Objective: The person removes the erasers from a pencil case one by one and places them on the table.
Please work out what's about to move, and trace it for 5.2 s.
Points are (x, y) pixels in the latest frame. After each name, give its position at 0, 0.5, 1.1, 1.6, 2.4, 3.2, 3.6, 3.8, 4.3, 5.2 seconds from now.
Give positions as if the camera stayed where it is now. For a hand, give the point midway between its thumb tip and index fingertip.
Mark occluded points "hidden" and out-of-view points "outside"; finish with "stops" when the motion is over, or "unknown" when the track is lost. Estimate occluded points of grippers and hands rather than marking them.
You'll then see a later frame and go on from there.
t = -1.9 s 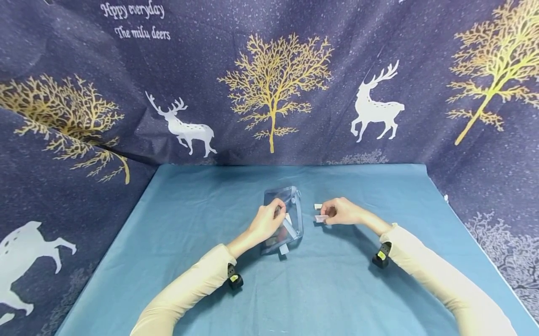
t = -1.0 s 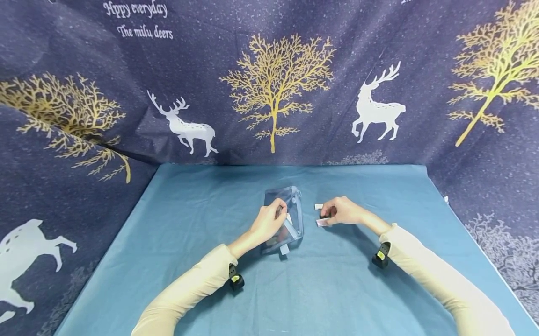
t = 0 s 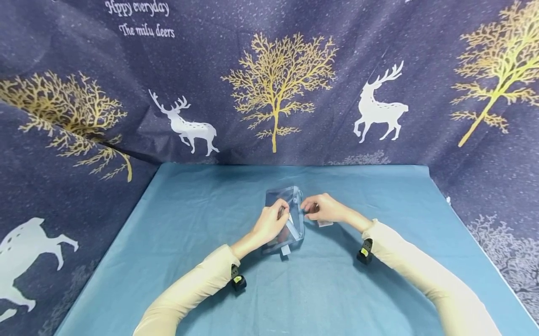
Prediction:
white eraser with dark edge: hidden hidden hidden hidden (293, 219) (296, 218) (301, 216) (305, 214) (309, 213) (320, 211)
right hand: (302, 213) (295, 213) (291, 217) (290, 221) (292, 223) (294, 219) (299, 217) (303, 215) (309, 215) (318, 211)

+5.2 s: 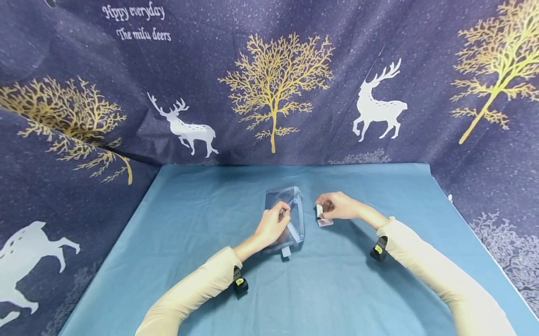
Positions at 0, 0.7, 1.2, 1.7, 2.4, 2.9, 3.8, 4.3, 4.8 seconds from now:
white eraser with dark edge: (319, 211) (324, 212) (329, 213) (334, 217) stops
right hand: (318, 210) (325, 213) (331, 216) (336, 219) (335, 218) (326, 214) (305, 210) (300, 211) (294, 214)

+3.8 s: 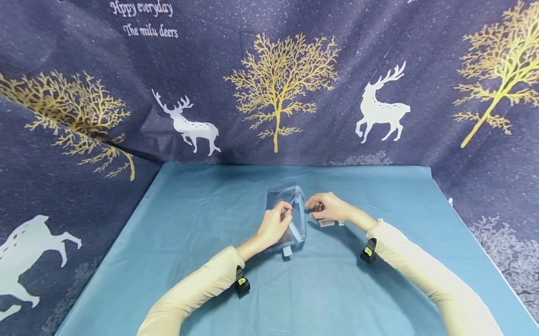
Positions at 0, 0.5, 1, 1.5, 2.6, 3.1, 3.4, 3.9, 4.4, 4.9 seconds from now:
right hand: (307, 211) (302, 211) (296, 213) (291, 219) stops

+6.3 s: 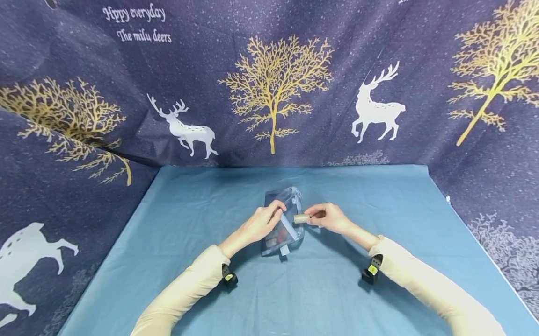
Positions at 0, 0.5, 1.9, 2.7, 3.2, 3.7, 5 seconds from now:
tan eraser: (302, 218) (306, 221) (311, 221) (316, 214) (322, 208) (325, 202) (336, 201)
right hand: (305, 219) (310, 219) (316, 220) (321, 213) (326, 208) (330, 203) (340, 204)

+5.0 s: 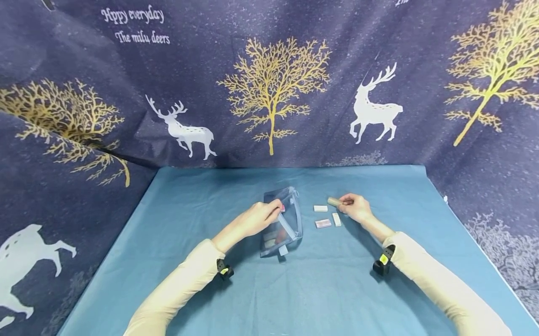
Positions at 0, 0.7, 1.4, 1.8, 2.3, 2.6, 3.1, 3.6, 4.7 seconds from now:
right hand: (339, 204) (337, 199) (330, 197) (322, 200) (310, 205) (307, 206) (297, 211) (289, 215) (288, 218)

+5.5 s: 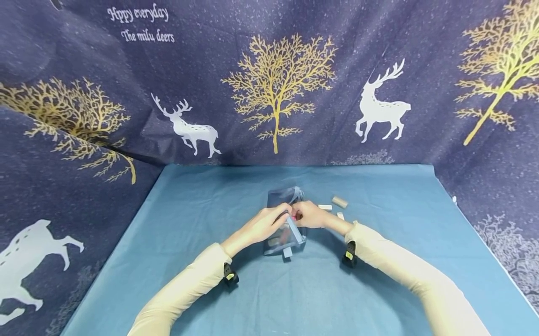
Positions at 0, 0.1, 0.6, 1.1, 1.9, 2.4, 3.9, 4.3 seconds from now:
bright pink eraser: (293, 217) (293, 217) (293, 217) (295, 217) (297, 215) (300, 216) (302, 215) (305, 216)
right hand: (292, 222) (292, 221) (293, 220) (296, 220) (300, 218) (301, 219) (304, 218) (307, 218)

